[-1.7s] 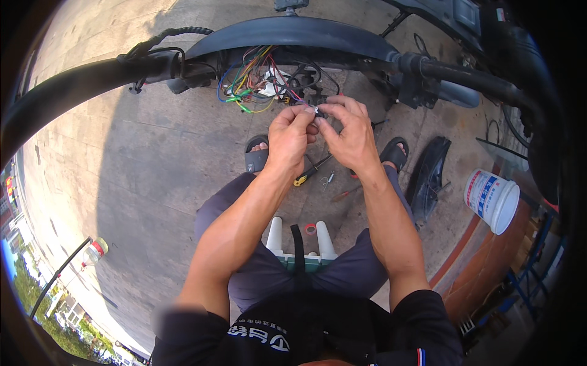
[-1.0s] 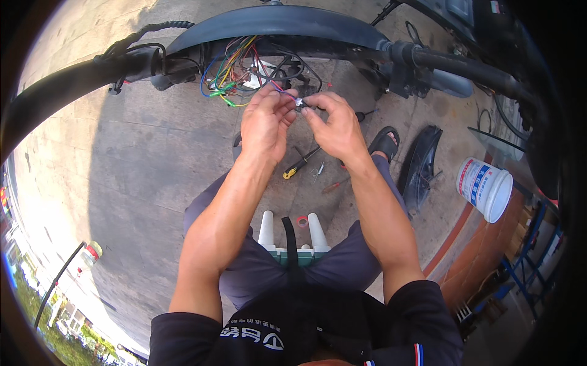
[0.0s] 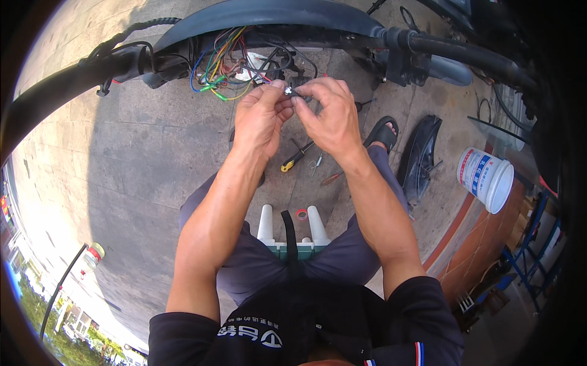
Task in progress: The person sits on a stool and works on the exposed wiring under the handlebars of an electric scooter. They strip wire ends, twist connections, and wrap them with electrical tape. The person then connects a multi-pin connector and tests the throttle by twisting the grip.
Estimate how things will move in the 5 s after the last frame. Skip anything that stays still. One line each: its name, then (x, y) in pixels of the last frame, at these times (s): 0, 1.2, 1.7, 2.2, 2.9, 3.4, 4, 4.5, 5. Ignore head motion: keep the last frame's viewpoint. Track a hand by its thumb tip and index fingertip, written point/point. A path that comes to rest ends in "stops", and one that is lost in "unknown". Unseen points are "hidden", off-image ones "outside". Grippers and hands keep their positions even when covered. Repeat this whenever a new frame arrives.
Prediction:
white and black wire connector with cable: (289, 91) (269, 82) (256, 84) (255, 87) (244, 95) (245, 94) (244, 92) (248, 89) (249, 84)
left hand: (279, 82)/(283, 85) (255, 81)/(259, 80) (238, 81)/(248, 78) (235, 83)/(242, 79) (231, 84)/(235, 81) (229, 84)/(236, 81) (228, 82)/(234, 83) (236, 80)/(233, 80) (232, 81)/(232, 79)
right hand: (299, 102)/(303, 90) (299, 97)/(297, 79) (305, 100)/(290, 90) (302, 99)/(297, 82) (280, 128)/(276, 107) (276, 132)/(275, 106) (275, 131)/(274, 102) (278, 124)/(278, 96) (285, 115)/(286, 96)

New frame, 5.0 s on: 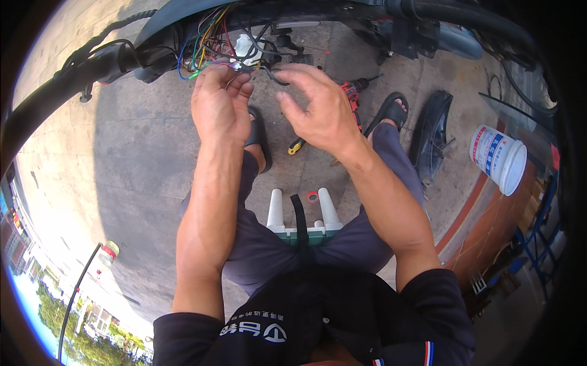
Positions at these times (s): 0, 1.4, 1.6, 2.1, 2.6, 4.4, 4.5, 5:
right hand: (282, 95)/(281, 75) (274, 110)/(275, 82) (271, 113)/(273, 84) (268, 117)/(271, 88) (269, 115)/(268, 90) (295, 84)/(279, 71) (296, 80)/(283, 67) (293, 76)/(286, 67)

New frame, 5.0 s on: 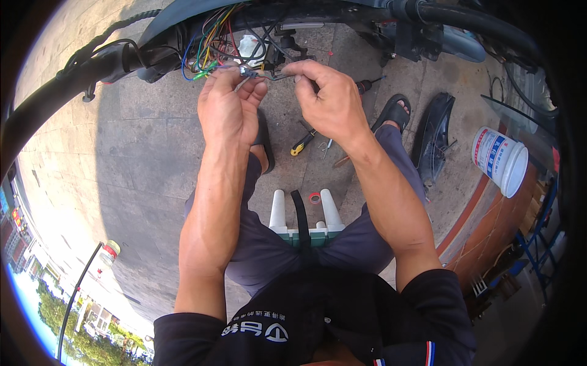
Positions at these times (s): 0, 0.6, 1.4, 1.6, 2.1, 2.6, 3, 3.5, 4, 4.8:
white and black wire connector with cable: (246, 71) (255, 72) (257, 72) (261, 73) (272, 76) (276, 77) (276, 80) (269, 80) stops
left hand: (232, 69)/(235, 64) (242, 68)/(242, 66) (244, 68)/(245, 68) (247, 71)/(246, 66) (266, 74)/(268, 73) (271, 76)/(271, 73) (268, 79)/(269, 74) (263, 79)/(265, 76) (258, 78)/(260, 74) (259, 77)/(259, 75)
right hand: (297, 78)/(291, 69) (286, 85)/(287, 73) (285, 81)/(284, 69) (283, 79)/(284, 74) (287, 81)/(287, 80) (296, 85)/(299, 80) (290, 84)/(291, 86) (286, 85)/(281, 91) (288, 84)/(285, 91) (283, 83)/(278, 84)

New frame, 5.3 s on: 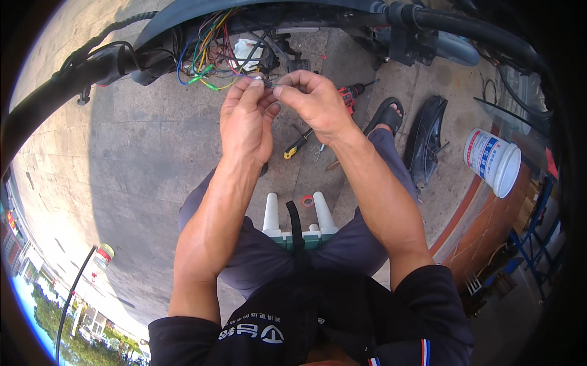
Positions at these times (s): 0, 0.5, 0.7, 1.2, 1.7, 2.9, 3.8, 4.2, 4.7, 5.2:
left hand: (257, 81)/(256, 79) (258, 82)/(258, 79) (258, 83)/(256, 79) (256, 86)/(255, 83) (257, 87)/(250, 82) (253, 84)/(251, 77) (265, 91)/(251, 80) (261, 88)/(254, 81) (245, 81)/(252, 82) (244, 81)/(254, 80)
right hand: (275, 90)/(275, 87) (277, 94)/(276, 89) (276, 95)/(276, 90) (277, 95)/(277, 90) (272, 94)/(274, 89) (272, 87)/(269, 90) (274, 86)/(272, 90) (274, 85)/(272, 91) (275, 92)/(274, 87) (270, 88)/(270, 75)

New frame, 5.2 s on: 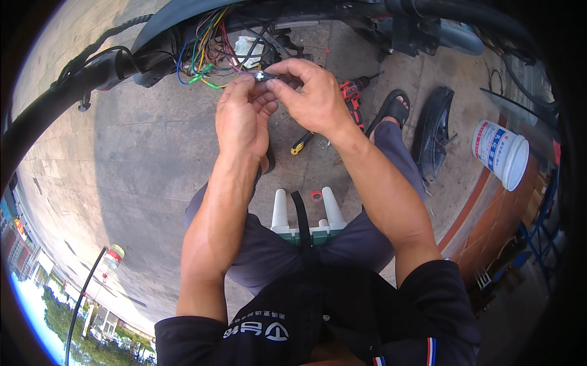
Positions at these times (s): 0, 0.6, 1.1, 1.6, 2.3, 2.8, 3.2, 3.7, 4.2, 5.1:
white and black wire connector with cable: (260, 76) (262, 76) (267, 76) (266, 78) (267, 87) (269, 85) (285, 67) (327, 30) (323, 42) (252, 102)
bundle of multicolored wires: (205, 49) (205, 49) (205, 49) (205, 49) (205, 49) (205, 49) (203, 38) (188, 37) (181, 32) (194, 28)
left hand: (245, 78)/(255, 76) (249, 84)/(254, 76) (242, 74)/(252, 75) (246, 73)/(249, 72) (239, 74)/(242, 68) (230, 58)/(232, 53) (206, 48)/(212, 48) (165, 45)/(175, 35) (155, 37)/(162, 17) (163, 29)/(171, 10)
right hand: (272, 85)/(271, 71) (275, 84)/(272, 74) (281, 83)/(278, 68) (274, 87)/(276, 77) (275, 94)/(273, 81) (274, 94)/(275, 80) (286, 76)/(290, 64) (333, 38)/(327, 34) (325, 48)/(322, 44) (263, 109)/(262, 95)

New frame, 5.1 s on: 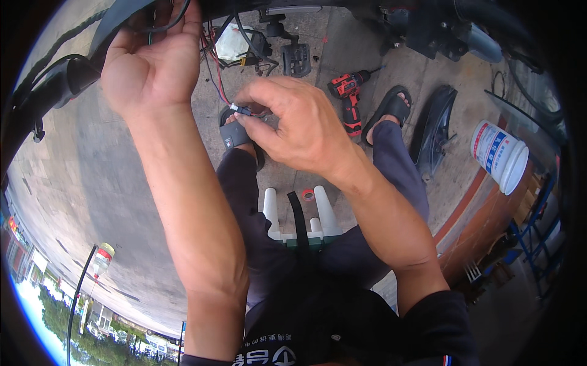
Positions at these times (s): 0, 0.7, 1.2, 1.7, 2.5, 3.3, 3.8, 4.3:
white and black wire connector with cable: (237, 108) (278, 80) (308, 62) (329, 42) (292, 31) (280, 36) (251, 31) (252, 31)
bundle of multicolored wires: (163, 18) (179, 39) (174, 20) (170, 25) (162, 50) stops
left hand: (124, 24)/outside (270, 19)/(269, 24) (188, 40)/(198, 44) (176, 48)/(167, 32) (310, 55)/(275, 29) (299, 59)/(266, 39) (233, 31)/(243, 29) (228, 34)/(240, 37)
right hand: (249, 117)/(249, 99) (266, 117)/(264, 98) (310, 72)/(307, 63) (336, 51)/(327, 42) (308, 58)/(310, 21) (305, 47)/(300, 28) (309, 44)/(297, 21) (310, 33)/(301, 22)

